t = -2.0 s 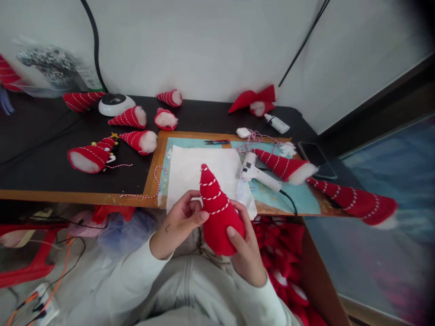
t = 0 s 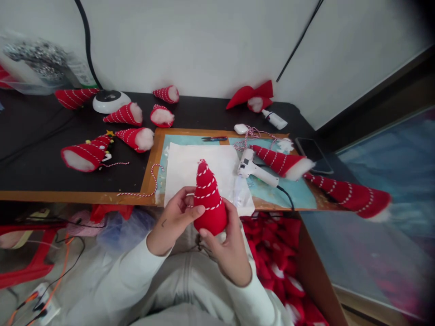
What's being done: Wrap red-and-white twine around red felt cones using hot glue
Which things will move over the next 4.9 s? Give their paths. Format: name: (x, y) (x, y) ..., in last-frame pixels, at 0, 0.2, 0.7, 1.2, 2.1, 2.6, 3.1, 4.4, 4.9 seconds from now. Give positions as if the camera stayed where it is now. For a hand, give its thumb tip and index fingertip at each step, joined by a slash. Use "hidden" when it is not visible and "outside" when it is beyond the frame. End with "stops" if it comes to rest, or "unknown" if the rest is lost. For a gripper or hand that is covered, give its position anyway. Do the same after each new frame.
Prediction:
red felt cone: (209, 201) (217, 199) (212, 200) (219, 199) (219, 194) (215, 197) (206, 189) (222, 204) (232, 219)
red-and-white twine: (206, 195) (214, 197) (209, 196) (217, 195) (218, 194) (214, 194) (206, 188) (221, 204) (232, 219)
left hand: (205, 206)/(202, 193) (204, 207)/(203, 194) (206, 206)/(204, 198) (208, 206)/(203, 200) (206, 206)/(200, 203) (203, 203)/(194, 208) (204, 199)/(190, 208) (192, 194)/(190, 199) (199, 209)/(200, 213)
right hand: (206, 227)/(219, 199) (217, 217)/(220, 198) (228, 212)/(223, 198) (224, 215)/(219, 198) (220, 214)/(224, 197) (224, 215)/(222, 203) (215, 214)/(218, 199) (214, 216)/(223, 199) (231, 210)/(229, 202)

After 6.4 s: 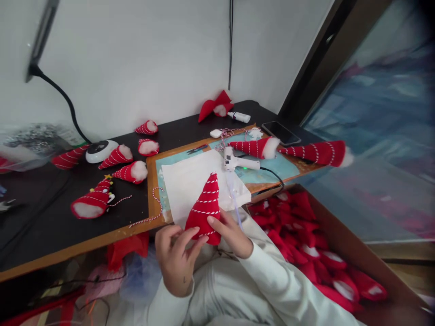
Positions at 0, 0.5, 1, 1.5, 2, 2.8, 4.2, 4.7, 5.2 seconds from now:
red felt cone: (206, 213) (206, 224) (208, 208) (207, 205) (202, 203) (193, 214) (210, 196) (210, 200) (198, 205)
red-and-white twine: (206, 212) (206, 224) (208, 208) (207, 205) (202, 204) (191, 213) (210, 198) (207, 203) (198, 203)
left hand: (201, 232)/(196, 229) (202, 250)/(203, 246) (205, 230)/(205, 228) (205, 223)/(205, 223) (193, 220)/(194, 222) (189, 233)/(190, 235) unknown
right hand: (208, 215)/(199, 209) (205, 229)/(201, 215) (211, 215)/(207, 202) (216, 206)/(206, 201) (213, 213)/(204, 201) (205, 223)/(205, 202) (209, 216)/(210, 206) (208, 222)/(214, 206) (206, 221)/(211, 210)

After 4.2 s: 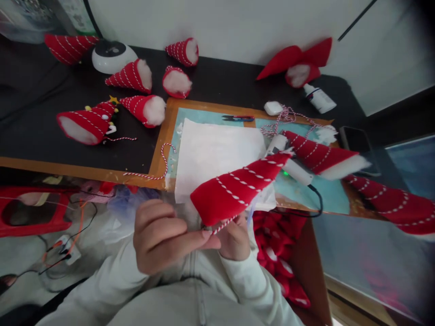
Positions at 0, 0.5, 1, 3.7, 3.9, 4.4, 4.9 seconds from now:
red felt cone: (235, 190) (231, 193) (214, 193) (251, 208) (249, 203) (221, 177) (223, 183)
red-and-white twine: (232, 192) (228, 199) (215, 190) (260, 202) (257, 198) (227, 174) (223, 182)
right hand: (224, 216)/(226, 198) (217, 218)/(231, 201) (216, 217)/(225, 203) (252, 208)/(218, 185) (252, 203)/(219, 186) (219, 199)/(212, 179) (206, 208)/(214, 188)

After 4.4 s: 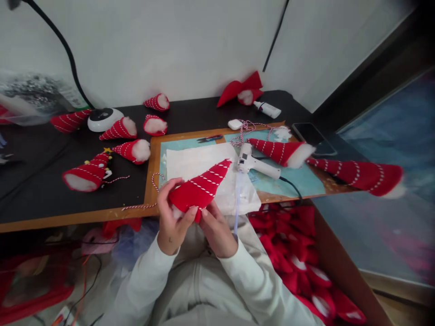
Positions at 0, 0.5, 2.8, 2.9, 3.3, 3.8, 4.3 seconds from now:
red felt cone: (198, 190) (202, 195) (241, 179) (233, 176) (225, 178) (215, 190) (215, 228)
red-and-white twine: (203, 187) (202, 191) (184, 177) (173, 179) (147, 184) (160, 189) (146, 189)
left hand: (195, 206)/(174, 180) (183, 210)/(183, 215) (153, 179)/(150, 176) unknown
right hand: (201, 208)/(196, 195) (192, 219)/(199, 202) (245, 192)/(251, 180) (240, 189)/(244, 175) (238, 186)/(233, 175) (228, 199)/(230, 187) (237, 232)/(226, 212)

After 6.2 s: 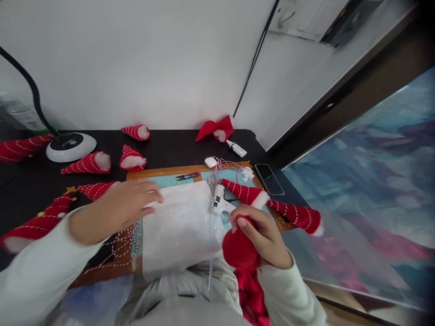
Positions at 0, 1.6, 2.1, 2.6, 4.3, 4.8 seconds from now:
red felt cone: (241, 246) (257, 275) (228, 272) (195, 260) (191, 278) (196, 258)
long red-and-white twine: (221, 168) hidden hidden (162, 198) hidden (142, 206)
right hand: (237, 218)/(229, 224) (247, 237)/(239, 244) (215, 232)/(209, 236) (188, 225)/(190, 227) (176, 266)/(185, 244) (201, 223)/(200, 223)

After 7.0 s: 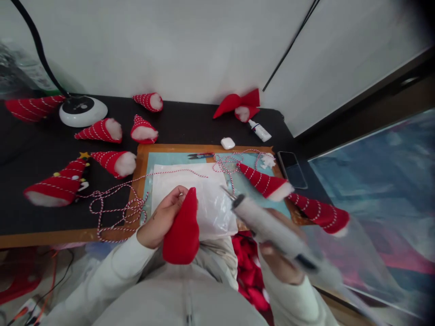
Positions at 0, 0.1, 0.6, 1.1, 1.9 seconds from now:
white hot glue gun: (272, 231) (251, 245) (242, 235) (246, 235) (248, 236)
right hand: (258, 246)/(247, 225) (237, 252)/(235, 233) (230, 236)/(234, 239) (233, 239)/(236, 242) (236, 238)/(240, 244)

